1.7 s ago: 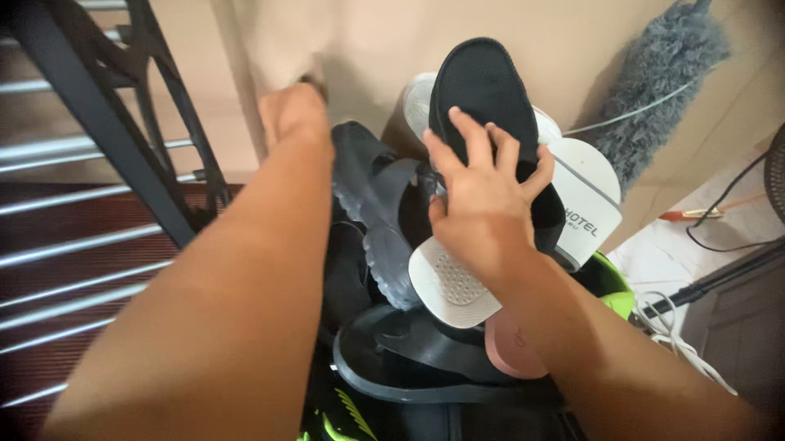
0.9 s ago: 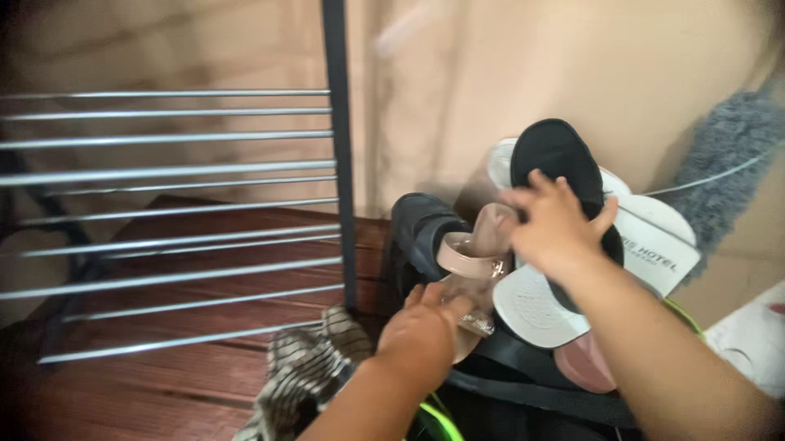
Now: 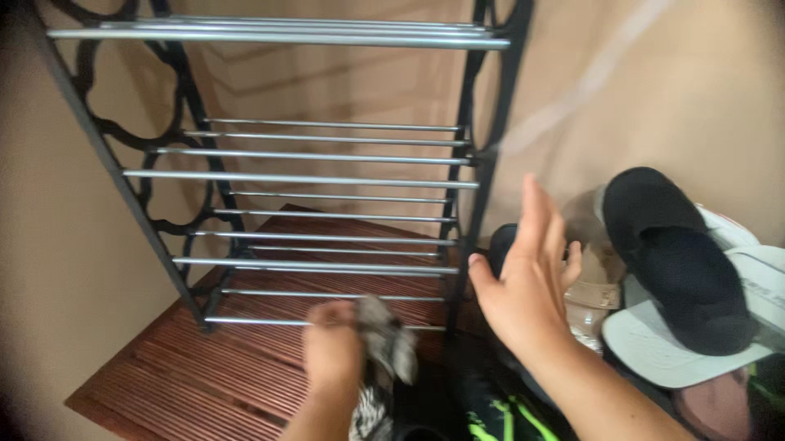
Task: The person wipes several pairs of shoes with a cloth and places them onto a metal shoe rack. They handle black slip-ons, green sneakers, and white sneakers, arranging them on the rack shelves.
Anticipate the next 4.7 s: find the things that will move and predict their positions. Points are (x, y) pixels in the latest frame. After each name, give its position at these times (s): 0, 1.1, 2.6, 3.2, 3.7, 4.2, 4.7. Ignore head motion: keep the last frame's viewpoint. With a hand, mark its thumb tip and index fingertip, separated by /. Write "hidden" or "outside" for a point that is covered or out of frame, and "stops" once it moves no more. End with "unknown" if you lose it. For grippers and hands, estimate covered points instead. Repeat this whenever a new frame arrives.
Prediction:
black metal shoe rack: (313, 190) (362, 185) (334, 183) (338, 183) (345, 182) (336, 178) (364, 179)
striped cloth: (383, 355) (223, 294) (121, 5) (155, 206) (169, 284) (234, 375) (234, 375)
left hand: (347, 322)/(350, 317) (204, 241)/(185, 236) (170, 46)/outside (309, 19)/outside (179, 307)/(162, 287) (185, 198)/(167, 201) (197, 265)/(152, 264)
right hand: (477, 262)/(538, 183) (507, 220)/(510, 210) (398, 191)/(408, 170) (395, 203)/(420, 190) (403, 199)/(432, 189) (504, 180)/(548, 160) (500, 252)/(503, 253)

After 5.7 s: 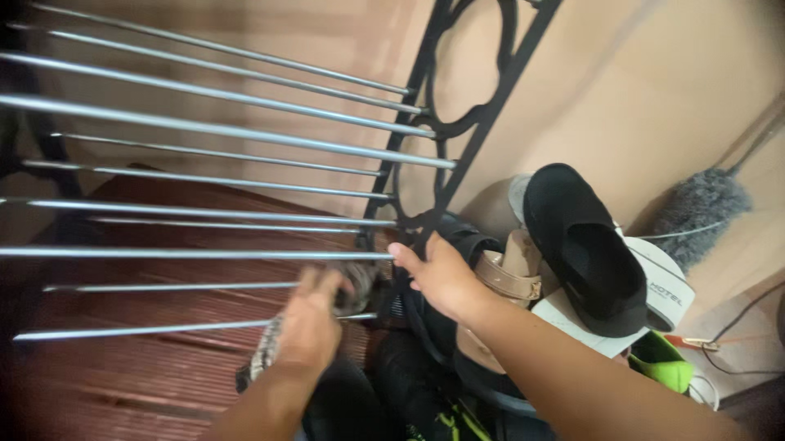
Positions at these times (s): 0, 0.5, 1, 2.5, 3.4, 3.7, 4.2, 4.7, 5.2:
black metal shoe rack: (233, 153) (292, 162) (230, 166) (205, 154) (204, 171) (217, 180) (206, 154) (164, 151) (142, 118)
striped cloth: (325, 300) (246, 303) (313, 311) outside stops
left hand: (313, 308)/(323, 287) (404, 301)/(412, 290) (334, 342)/(338, 337) (12, 336)/outside (179, 183)/(76, 130) (163, 239)/(90, 139) (198, 249)/(115, 149) (411, 214)/(362, 161) (396, 183)/(367, 173)
right hand: (393, 251)/(399, 246) (380, 253)/(384, 262) (380, 271)/(390, 265) (388, 267)/(398, 248) (390, 246)/(397, 227) (401, 242)/(405, 224) (394, 254)/(406, 228) (450, 186)/(428, 109) (418, 147)/(390, 113)

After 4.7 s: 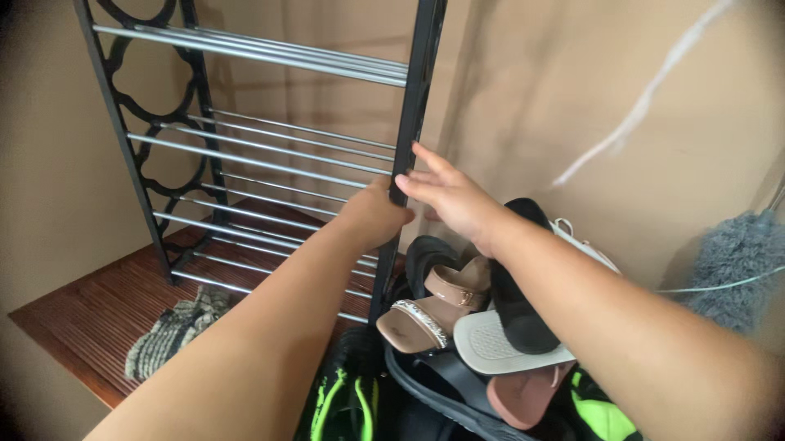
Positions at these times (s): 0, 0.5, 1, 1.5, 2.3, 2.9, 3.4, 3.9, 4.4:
black metal shoe rack: (276, 159) (275, 146) (305, 136) (327, 138) (341, 145) (345, 130) (333, 137) (333, 139) (335, 154)
left hand: (410, 214)/(387, 181) (401, 193)/(388, 188) (393, 181)/(379, 172) (396, 203)/(336, 167) (418, 181)/(356, 168) (360, 184)/(354, 176) (355, 185)/(339, 180) (347, 193)/(339, 203) (335, 184)/(327, 194)
right hand: (400, 176)/(414, 144) (408, 166)/(406, 152) (389, 160)/(381, 154) (400, 134)/(402, 133) (431, 95)/(424, 92) (415, 93)/(407, 89) (404, 116)/(394, 115) (403, 118)/(398, 127) (404, 119)/(399, 131)

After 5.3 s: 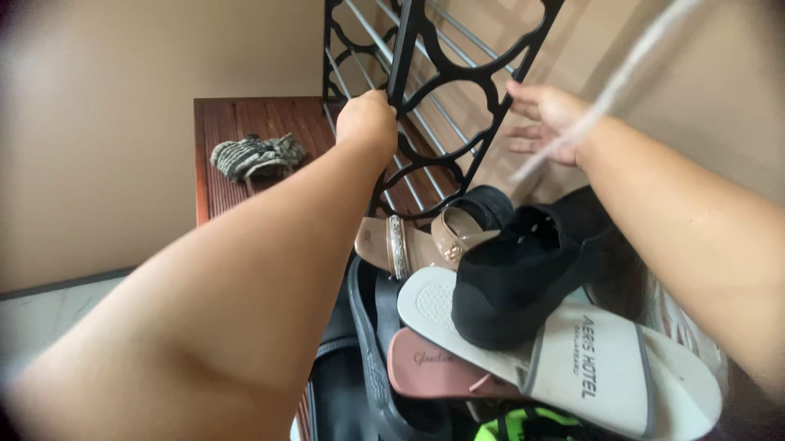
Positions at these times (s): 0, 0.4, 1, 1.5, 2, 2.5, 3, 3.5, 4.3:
black metal shoe rack: (417, 80) (436, 67) (391, 23) (404, 36) outside (374, 11) (390, 19) (411, 41) (407, 33)
left hand: (392, 113)/(386, 115) (419, 149)/(406, 126) (374, 95)/(382, 84) (359, 84)/(373, 98) (366, 55)/(374, 71) outside outside (345, 4)/(341, 16) outside/(321, 4)
right hand: (508, 87)/(517, 97) (506, 76)/(511, 77) (407, 23)/(441, 20) (438, 50)/(479, 52) (436, 69)/(472, 48) (411, 92)/(434, 73) (427, 97)/(451, 71) (485, 129)/(514, 108) (505, 120)/(532, 107)

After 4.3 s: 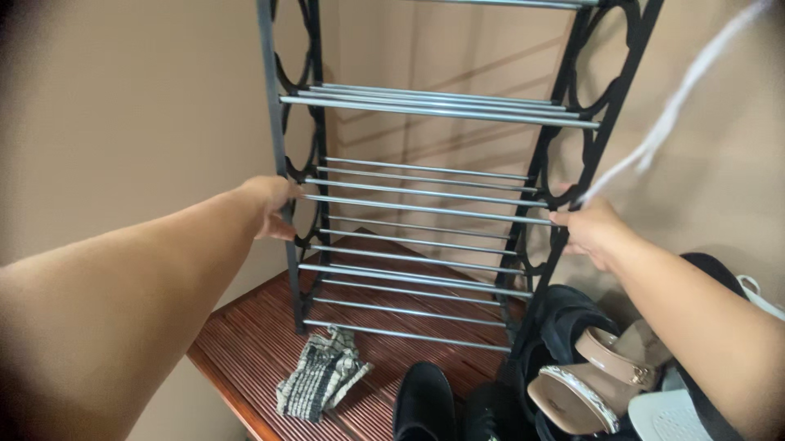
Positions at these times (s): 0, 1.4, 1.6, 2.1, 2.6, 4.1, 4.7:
black metal shoe rack: (429, 190) (404, 184) (401, 176) stops
striped cloth: (321, 375) (321, 375) (321, 375) (340, 357) (360, 362) (453, 205) (502, 238)
black slip-on shoe: (424, 404) (424, 404) (424, 404) (424, 404) (435, 431) (516, 353) (532, 357)
left hand: (300, 189)/(293, 196) (300, 171)/(287, 178) (288, 210)/(255, 189) (355, 403)/(350, 354) (357, 369)/(351, 348) (434, 258)/(450, 204) (497, 295)/(507, 222)
right hand: (550, 215)/(556, 192) (545, 227)/(559, 193) (542, 254)/(583, 210) (437, 411)/(448, 363) outside/(447, 382) (547, 323)/(532, 281) (531, 282)/(515, 270)

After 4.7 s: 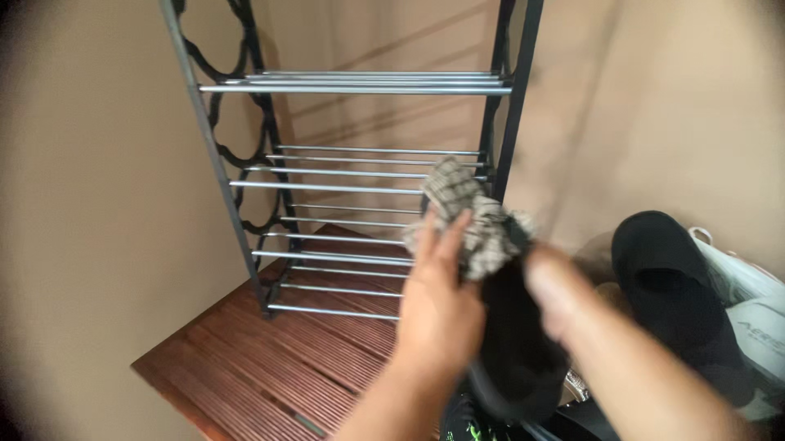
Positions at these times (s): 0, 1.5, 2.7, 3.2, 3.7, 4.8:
striped cloth: (469, 220) (449, 148) (441, 274) (356, 261) (352, 164) (419, 272)
black slip-on shoe: (515, 331) (458, 308) (607, 135) (508, 242) (469, 282) (509, 270)
left hand: (468, 279)/(469, 205) (399, 204)/(398, 176) (446, 238)/(459, 235) (298, 197)/(333, 204) (361, 195)/(388, 186) (393, 281)/(409, 224)
right hand: (506, 258)/(490, 248) (477, 280)/(444, 220) (668, 73)/(599, 69) (531, 224)/(523, 181) (477, 218)/(459, 197) (493, 198)/(471, 193)

